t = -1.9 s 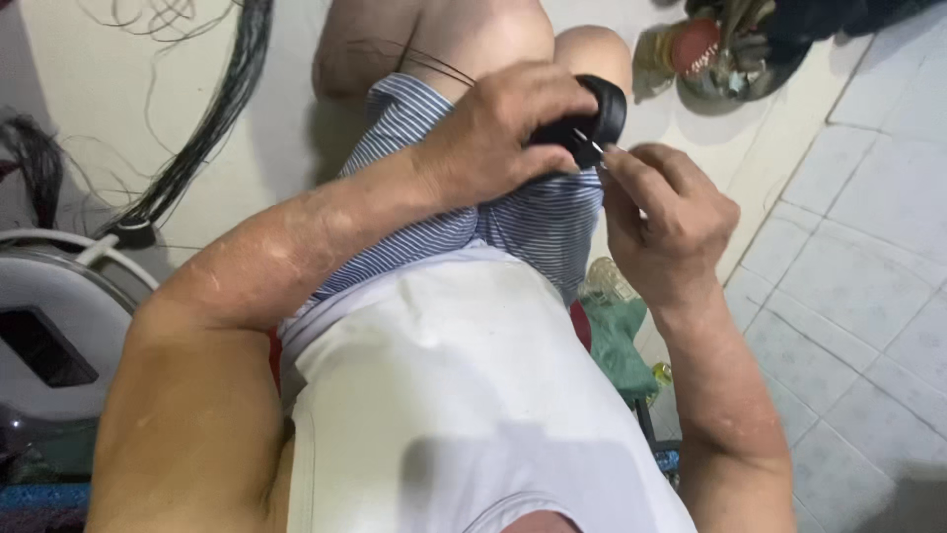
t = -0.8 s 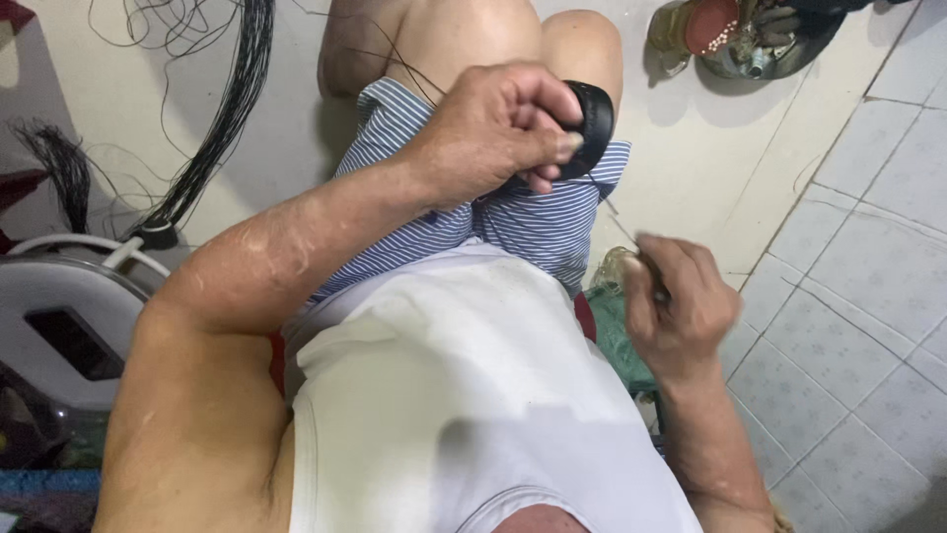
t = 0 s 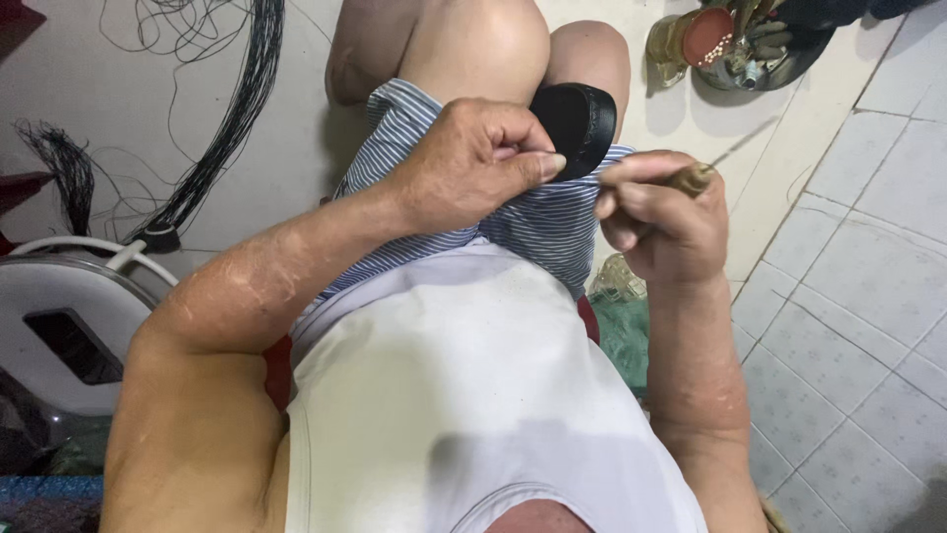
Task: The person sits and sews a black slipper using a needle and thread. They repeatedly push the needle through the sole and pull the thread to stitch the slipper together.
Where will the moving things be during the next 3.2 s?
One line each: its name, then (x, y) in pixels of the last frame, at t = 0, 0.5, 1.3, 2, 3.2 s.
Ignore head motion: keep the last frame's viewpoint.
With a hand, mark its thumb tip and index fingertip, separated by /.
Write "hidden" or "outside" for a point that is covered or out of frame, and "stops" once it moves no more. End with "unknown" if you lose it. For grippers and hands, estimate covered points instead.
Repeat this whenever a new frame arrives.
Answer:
wooden-handled stitching awl: (701, 172) (890, 178) (687, 175) (635, 195) (623, 161)
black sewing thread strand: (583, 173) (532, 127) (643, 148) hidden (429, 59)
left hand: (562, 161)/(548, 176) (530, 105)/(511, 138) (568, 94)/(561, 122) unknown
right hand: (624, 190)/(605, 173) (883, 149)/(914, 161) (653, 179)/(632, 213) (625, 196)/(636, 172) (619, 163)/(623, 164)

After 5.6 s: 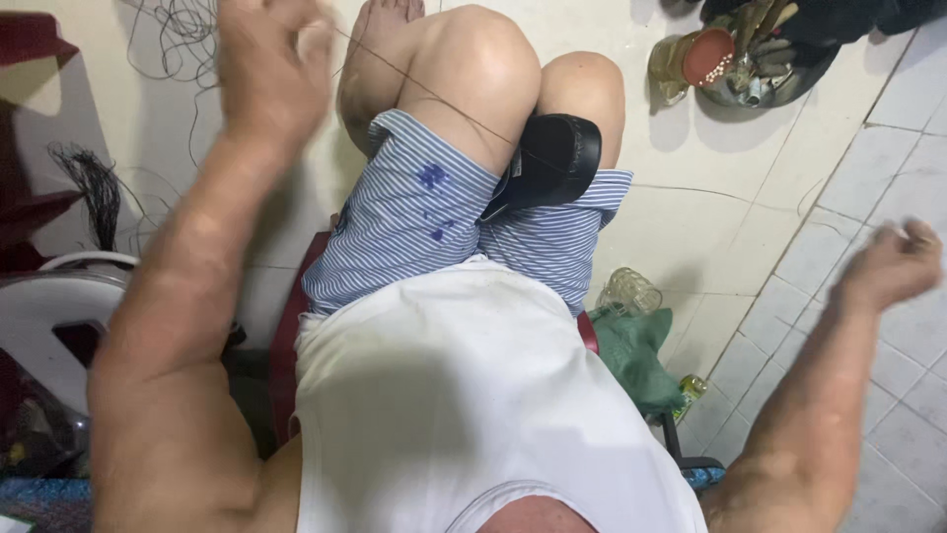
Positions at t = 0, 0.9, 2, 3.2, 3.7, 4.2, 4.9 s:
black slipper: (550, 160) (572, 164) (543, 184) (555, 185) (552, 189) (555, 191) (550, 184)
wooden-handled stitching awl: (906, 246) (658, 181) (597, 251) (586, 220) (586, 228) (596, 246) (588, 232)
black sewing thread strand: (451, 107) (643, 132) hidden (530, 213) (534, 207) (513, 226) (513, 222)
left hand: (349, 20)/(340, 22) (572, 118)/(555, 152) (282, 46)/(253, 27) (557, 222)/(557, 175) (533, 210)/(543, 196) (554, 228)/(554, 174) (554, 224)/(558, 175)
right hand: (886, 230)/(885, 231) (605, 162)/(601, 195) (590, 250)/(595, 233) (586, 223)/(582, 220) (586, 237)/(587, 226) (604, 257)/(598, 247) (607, 232)/(586, 236)

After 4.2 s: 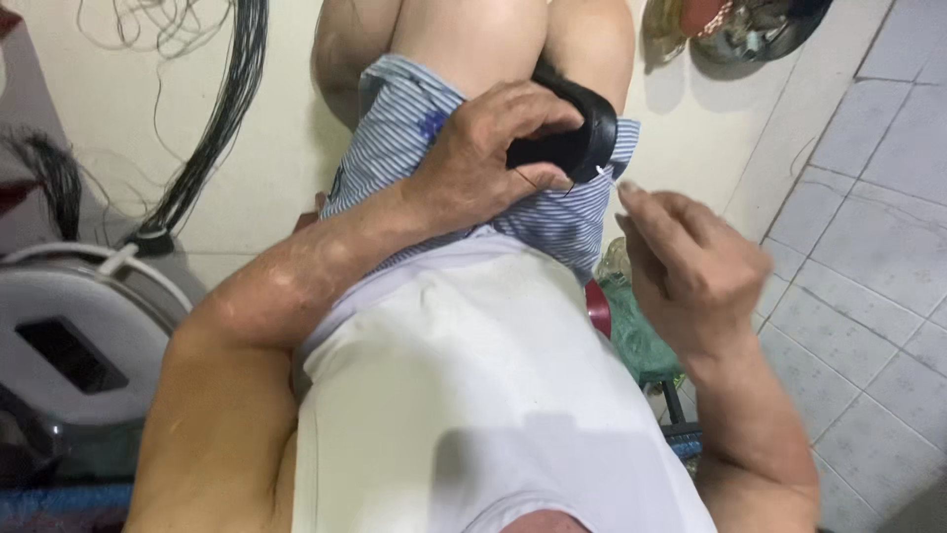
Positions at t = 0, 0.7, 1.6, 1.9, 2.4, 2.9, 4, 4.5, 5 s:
wooden-handled stitching awl: (623, 192) (613, 179) (608, 182) (612, 181) (613, 184) (613, 182) (678, 246) (636, 197) (879, 218)
black sewing thread strand: (530, 178) (528, 174) (561, 183) (516, 101) (581, 163) (571, 144) (599, 201) (581, 168) (729, 188)
left hand: (574, 179)/(575, 114) (572, 175)/(578, 116) (551, 197)/(554, 199) (516, 77)/(502, 89) (570, 162)/(566, 167) (566, 137)/(568, 133) (572, 148)/(557, 159) (576, 176)/(571, 189) (377, 18)/(359, 9)
right hand: (631, 204)/(628, 192) (633, 177)/(610, 182) (599, 180)/(608, 181) (605, 179)/(612, 183) (605, 180)/(612, 180) (607, 181)/(614, 181) (617, 239)/(615, 238) (585, 182)/(583, 161) (865, 200)/(877, 205)

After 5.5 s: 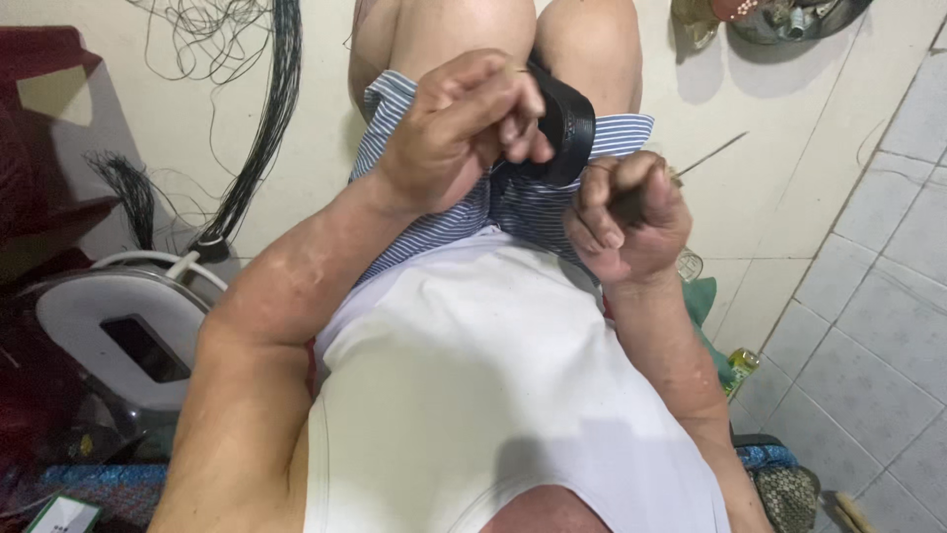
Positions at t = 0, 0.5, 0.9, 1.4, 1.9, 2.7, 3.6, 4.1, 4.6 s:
black slipper: (564, 126) (564, 126) (564, 126) (556, 131) (544, 127) (544, 112) stops
wooden-handled stitching awl: (673, 178) (679, 186) (600, 180) (609, 171) (580, 153) (595, 168) (723, 259) (662, 167) (647, 176)
black sewing thread strand: (607, 148) (615, 160) (465, 114) hidden hidden (550, 156) (566, 159) (575, 162) (567, 150)
left hand: (516, 87)/(528, 115) (501, 136)/(503, 142) (407, 73)/(390, 46) (570, 177)/(555, 116) (561, 175)/(546, 115) (550, 164)/(541, 165) (547, 123)/(535, 147) (553, 139)/(541, 159) (549, 133)/(531, 155)
right hand: (652, 172)/(627, 173) (647, 177)/(637, 164) (596, 190)/(597, 170) (633, 179)/(609, 170) (583, 153)/(580, 157) (597, 174)/(601, 165) (677, 253)/(697, 239) (598, 164)/(600, 171) (584, 156)/(588, 160)

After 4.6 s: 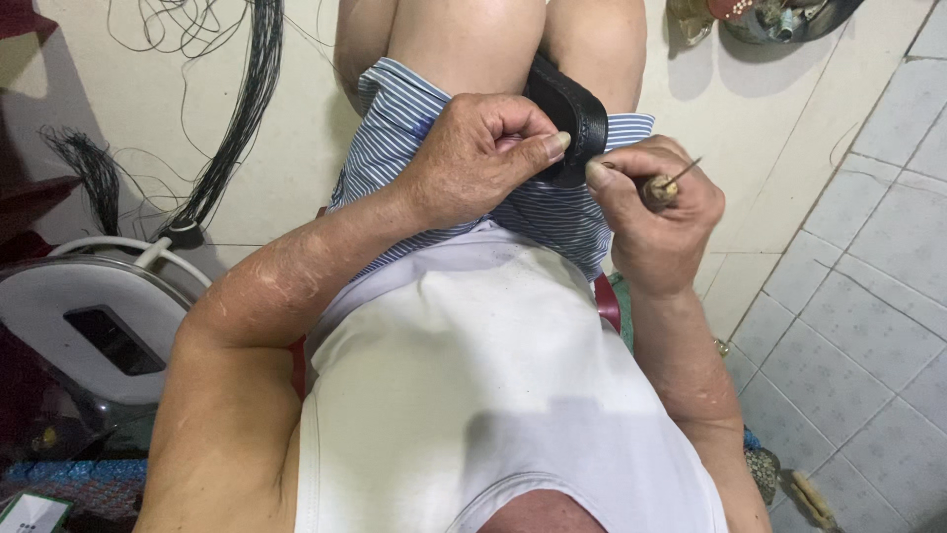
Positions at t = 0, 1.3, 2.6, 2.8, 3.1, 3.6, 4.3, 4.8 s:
black slipper: (571, 118) (571, 118) (580, 131) (585, 137) (568, 158) (552, 158) (558, 160) (558, 147)
wooden-handled stitching awl: (663, 188) (858, 126) (659, 163) (667, 204) (653, 245) (628, 234) (605, 217) (590, 212)
black sewing thread strand: (583, 157) (707, 126) (613, 113) (650, 125) (639, 163) (334, 81) hidden hidden
left hand: (567, 139)/(546, 160) (531, 124)/(521, 146) (566, 93)/(554, 133) (592, 140)/(569, 175) (566, 177)/(557, 196) (283, 41)/(296, 38) (561, 213)/(559, 167) (548, 213)/(538, 179)
right hand: (600, 164)/(604, 168) (876, 84)/(878, 94) (614, 139)/(607, 157) (618, 178)/(614, 206) (610, 211)/(595, 220) (626, 248)/(632, 212) (628, 222)/(604, 223) (589, 210)/(595, 213)

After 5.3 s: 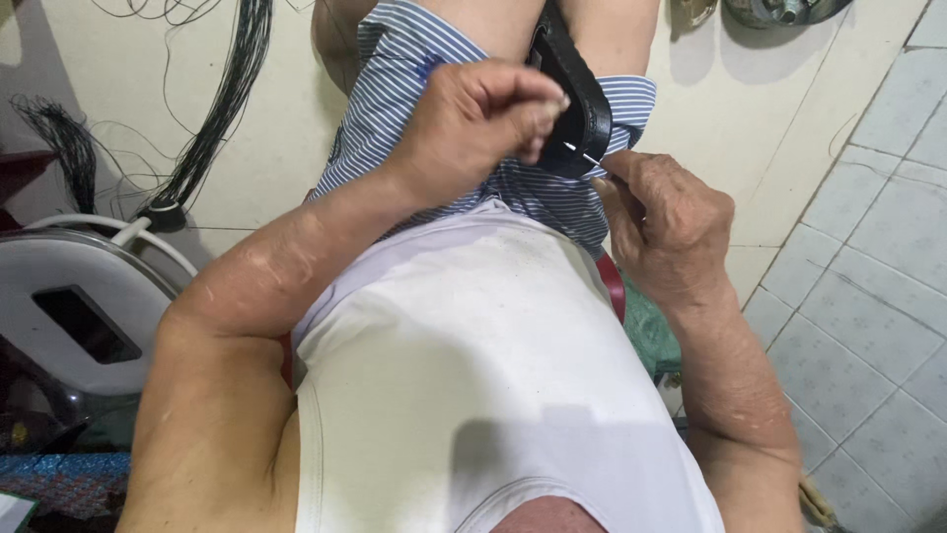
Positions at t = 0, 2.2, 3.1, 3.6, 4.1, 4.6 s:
wooden-handled stitching awl: (610, 172) hidden (693, 200) (622, 182) (621, 170) (590, 162)
black sewing thread strand: (562, 124) (525, 132) (677, 98) (519, 24) hidden hidden
left hand: (557, 118)/(565, 107) outside (587, 128)/(592, 128) (305, 22)/(287, 12) (572, 173)/(570, 117) (566, 172)/(554, 113)
right hand: (606, 172)/(608, 170) (896, 170)/(888, 182) (627, 188)/(632, 224) (618, 189)/(626, 166) (645, 171)/(620, 171) (597, 156)/(592, 154)

